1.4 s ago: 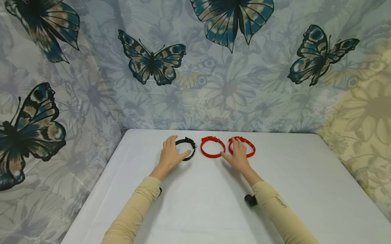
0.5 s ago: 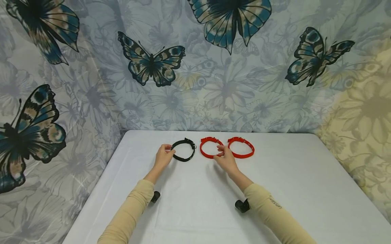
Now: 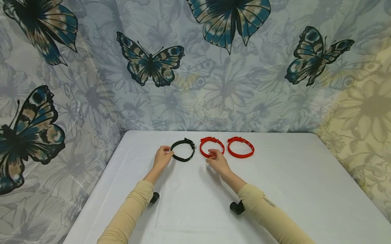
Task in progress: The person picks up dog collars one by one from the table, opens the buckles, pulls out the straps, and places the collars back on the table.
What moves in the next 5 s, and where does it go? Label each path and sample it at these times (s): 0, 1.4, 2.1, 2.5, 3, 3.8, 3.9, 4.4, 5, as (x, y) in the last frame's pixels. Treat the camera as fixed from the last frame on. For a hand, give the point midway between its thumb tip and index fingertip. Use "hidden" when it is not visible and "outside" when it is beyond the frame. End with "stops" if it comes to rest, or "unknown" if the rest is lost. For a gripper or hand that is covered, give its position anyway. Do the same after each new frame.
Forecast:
black dog collar: (183, 150) (183, 151) (182, 154) (196, 160) (204, 167) (210, 175) (210, 176) (210, 178) (210, 179)
left hand: (176, 150) (178, 149) (177, 154) (190, 161) (198, 170) (202, 180) stops
right hand: (213, 155) (197, 155) (198, 156) (212, 162) (221, 168) (228, 175) (228, 176) (228, 183) (228, 185)

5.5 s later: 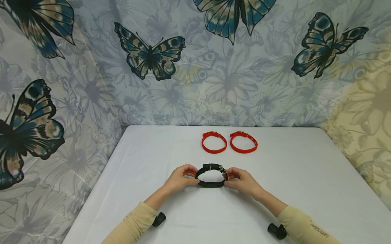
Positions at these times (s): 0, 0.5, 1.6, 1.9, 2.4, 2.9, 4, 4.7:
left hand: (204, 178) (204, 177) (206, 174) (207, 174) (208, 173) (209, 171) (212, 171) (218, 170)
right hand: (229, 180) (230, 177) (229, 176) (227, 173) (226, 173) (226, 173) (223, 170) (222, 171)

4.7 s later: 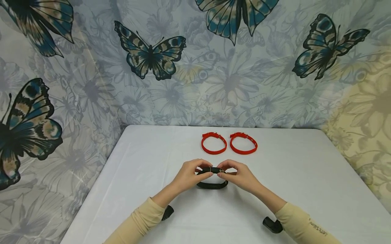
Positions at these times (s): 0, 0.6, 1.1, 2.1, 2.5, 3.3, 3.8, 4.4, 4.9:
black dog collar: (212, 178) (212, 179) (212, 179) (211, 178) (211, 178) (213, 181) (212, 182) (212, 185) (209, 186)
right hand: (223, 172) (220, 173) (221, 173) (222, 170) (221, 168) (222, 163) (225, 161) (224, 162) (222, 163)

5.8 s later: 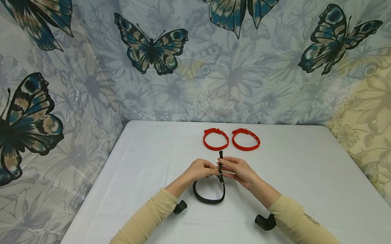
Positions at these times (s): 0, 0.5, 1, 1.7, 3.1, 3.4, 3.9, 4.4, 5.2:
black dog collar: (210, 185) (210, 185) (210, 185) (214, 184) (215, 186) (217, 187) (218, 188) stops
left hand: (224, 174) (223, 171) (218, 168) (217, 169) stops
right hand: (225, 160) (224, 163) (226, 179) (225, 174) (224, 172) (225, 172) (227, 172) (223, 171) (228, 170)

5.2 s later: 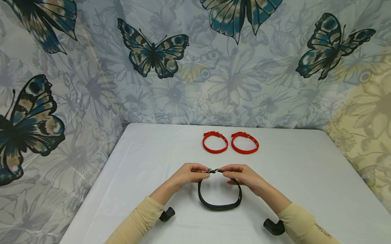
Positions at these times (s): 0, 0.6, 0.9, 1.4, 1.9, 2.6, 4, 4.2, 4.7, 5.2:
black dog collar: (220, 190) (220, 193) (220, 190) (220, 175) (225, 166) stops
left hand: (215, 174) (210, 170) (206, 165) (198, 154) (196, 153) (191, 154) (183, 164) (184, 163) (192, 157) (201, 151)
right hand: (227, 172) (233, 169) (239, 163) (254, 151) (264, 152) (273, 157) (276, 170) (275, 168) (260, 160) (247, 153)

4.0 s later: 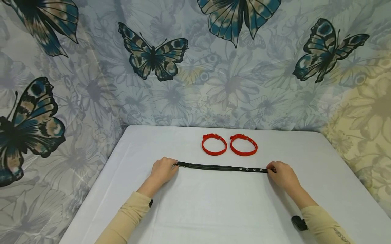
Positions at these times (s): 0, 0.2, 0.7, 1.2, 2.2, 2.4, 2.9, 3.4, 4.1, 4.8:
red dog collar: (214, 144) (214, 144) (214, 144) (214, 144) (214, 144) (215, 145) (214, 146) (215, 146) (213, 149) (212, 159)
left hand: (183, 166) (183, 165) (191, 158) (201, 153) (205, 143) (207, 143) (207, 146) (209, 147) (207, 151) (205, 162)
right hand: (274, 171) (273, 169) (259, 161) (246, 155) (234, 149) (233, 149) (231, 147) (232, 148) (230, 153) (230, 164)

